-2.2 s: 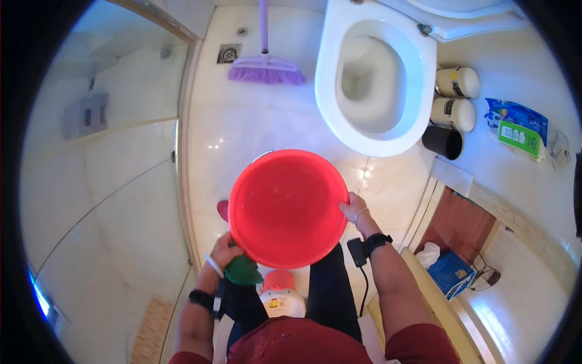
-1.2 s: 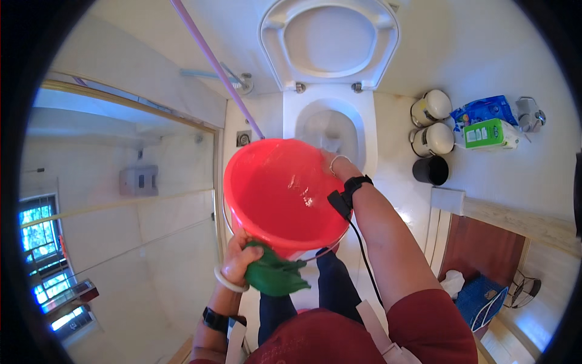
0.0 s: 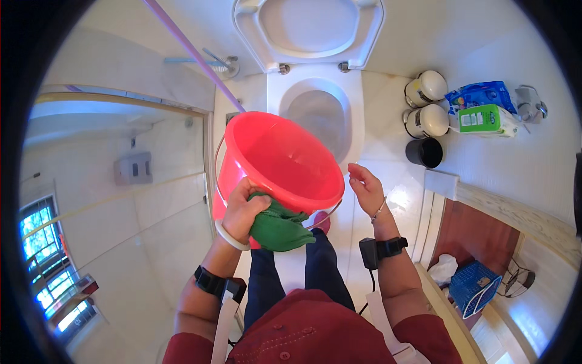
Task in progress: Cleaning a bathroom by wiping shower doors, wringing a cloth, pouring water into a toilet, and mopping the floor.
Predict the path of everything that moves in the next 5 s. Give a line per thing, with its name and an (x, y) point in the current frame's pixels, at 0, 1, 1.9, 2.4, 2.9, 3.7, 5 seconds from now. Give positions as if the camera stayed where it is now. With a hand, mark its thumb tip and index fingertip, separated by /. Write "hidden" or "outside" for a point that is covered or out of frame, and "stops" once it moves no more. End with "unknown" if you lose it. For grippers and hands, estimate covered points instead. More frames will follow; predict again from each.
red plastic bucket: (280, 168) (259, 203) (283, 221) (275, 221) (277, 220) (274, 223) (426, 286)
green cleaning cloth: (280, 227) (228, 269) (266, 274) (280, 201) (281, 199) (279, 209) (440, 293)
purple long-handled broom: (202, 62) (202, 62) (202, 62) (202, 62) (202, 62) (195, 142) (366, 321)
left hand: (267, 199)/(269, 182) (231, 254)/(232, 242) (271, 260)/(274, 257) (243, 245)/(242, 238) (202, 160)/(201, 152) (185, 110)/(191, 102) (291, 238)/(297, 235)
right hand: (351, 181)/(350, 165) (303, 213)/(303, 199) (309, 209)/(307, 200) (305, 234)/(309, 232) (302, 237)/(300, 236) (271, 233)/(268, 233) (439, 289)/(438, 288)

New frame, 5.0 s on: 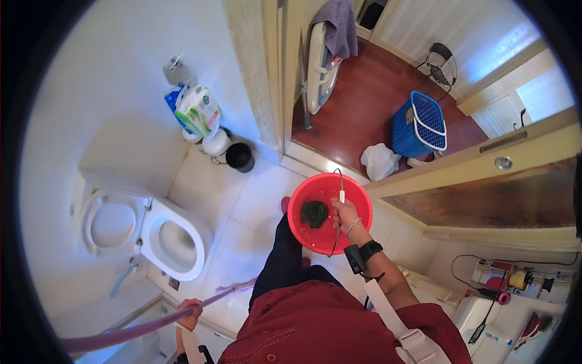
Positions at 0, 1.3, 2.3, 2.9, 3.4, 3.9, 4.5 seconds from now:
red plastic bucket: (329, 214) (355, 121) (347, 127) stops
green cleaning cloth: (315, 214) (345, 116) (333, 124) hidden hidden hidden hidden
purple long-handled broom: (177, 316) (253, 186) (249, 240) (206, 315) (269, 309) (212, 331) (205, 340)
left hand: (199, 309)/(198, 304) (223, 236)/(220, 235) (190, 293)/(191, 287) outside (221, 352)/(220, 352) outside outside
right hand: (333, 203)/(334, 201) (358, 124)/(355, 121) (295, 199)/(288, 199) (237, 272)/(238, 270) (299, 270)/(296, 266) (246, 276)/(244, 275) (228, 290)/(225, 293)

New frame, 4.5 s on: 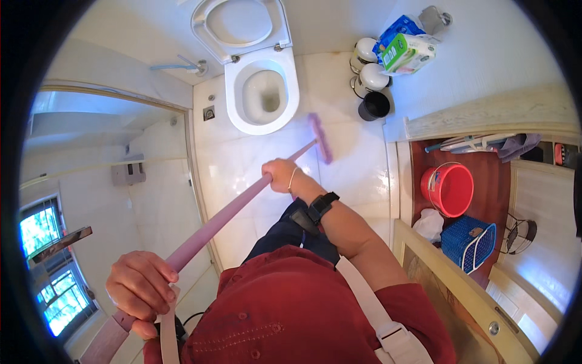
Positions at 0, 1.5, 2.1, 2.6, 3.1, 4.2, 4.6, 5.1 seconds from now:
purple long-handled broom: (238, 204) (151, 212) (124, 215) (99, 201) (104, 154) (104, 147) (95, 151) (126, 147)
left hand: (166, 336)/(162, 313) (74, 262)/(79, 260) (61, 262)/(65, 255) unknown
right hand: (276, 176)/(271, 175) (203, 189)/(204, 190) (179, 195)/(176, 194) (154, 199)/(152, 198) (153, 150)/(149, 150) (161, 128)/(162, 126) (145, 138)/(145, 136) (176, 120)/(175, 119)

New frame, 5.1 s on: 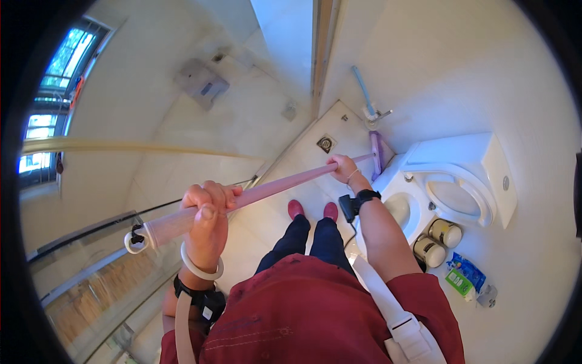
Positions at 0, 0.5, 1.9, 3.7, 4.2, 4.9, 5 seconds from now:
purple long-handled broom: (286, 183) (291, 197) (267, 320) outside outside stops
glass shower door with metal handle: (118, 268) (118, 268) (118, 268) (142, 274) (141, 275) (136, 277) (138, 283)
left hand: (210, 206)/(211, 212) (205, 285)/(200, 273) outside outside outside stops
right hand: (329, 170)/(327, 167) (325, 178)/(322, 176) (295, 257)/(291, 257) (155, 139)/(156, 129) (108, 132)/(113, 140) (90, 240)/(94, 229) (100, 243)/(102, 230)

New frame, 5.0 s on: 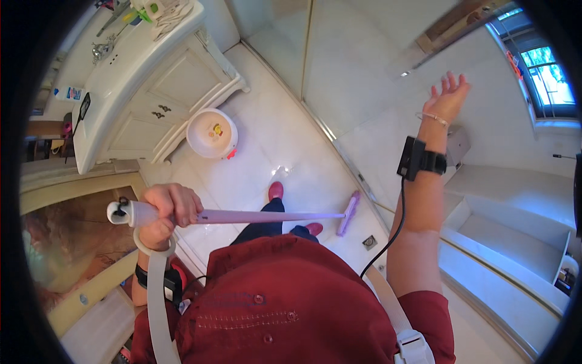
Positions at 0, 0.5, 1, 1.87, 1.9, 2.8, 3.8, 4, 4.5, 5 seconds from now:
purple long-handled broom: (255, 217) (263, 207) (224, 167) (360, 259) (364, 255) (441, 108) (477, 71) (473, 73) (447, 13) (461, 27)
glass shower door with metal handle: (364, 55) (319, 15) stops
left hand: (169, 229)/(163, 221) (148, 220)/(164, 200) unknown
right hand: (466, 85)/(458, 77) (295, 218)/(294, 207) (245, 149)/(247, 145) (329, 206)/(331, 203) (331, 198)/(334, 196) (406, 122)/(407, 122) (418, 74)/(417, 75) (430, 96)/(429, 98) (406, 32)/(407, 32) (438, 58)/(440, 60)

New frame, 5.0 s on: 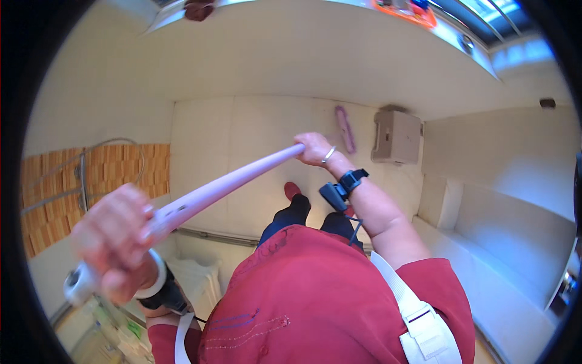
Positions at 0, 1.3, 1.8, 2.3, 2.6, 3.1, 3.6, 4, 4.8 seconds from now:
purple long-handled broom: (255, 169) (444, 233) (471, 232) (471, 199) (484, 175) (493, 175) (429, 223) (351, 354) (395, 331)
left hand: (126, 295)/(121, 278) (498, 338)/(504, 317) (504, 319)/(514, 308) (536, 235)/(536, 217) (562, 186)/(560, 177) (563, 198)/(562, 204) (516, 307)/(517, 299) (436, 266)/(436, 264) outside
right hand: (293, 155)/(297, 150) (405, 212)/(410, 211) (435, 193)/(437, 191) (432, 193)/(433, 190) (437, 182)/(438, 180) (447, 165)/(451, 165) (407, 245)/(410, 245) (367, 331)/(369, 329) (371, 293)/(374, 296)

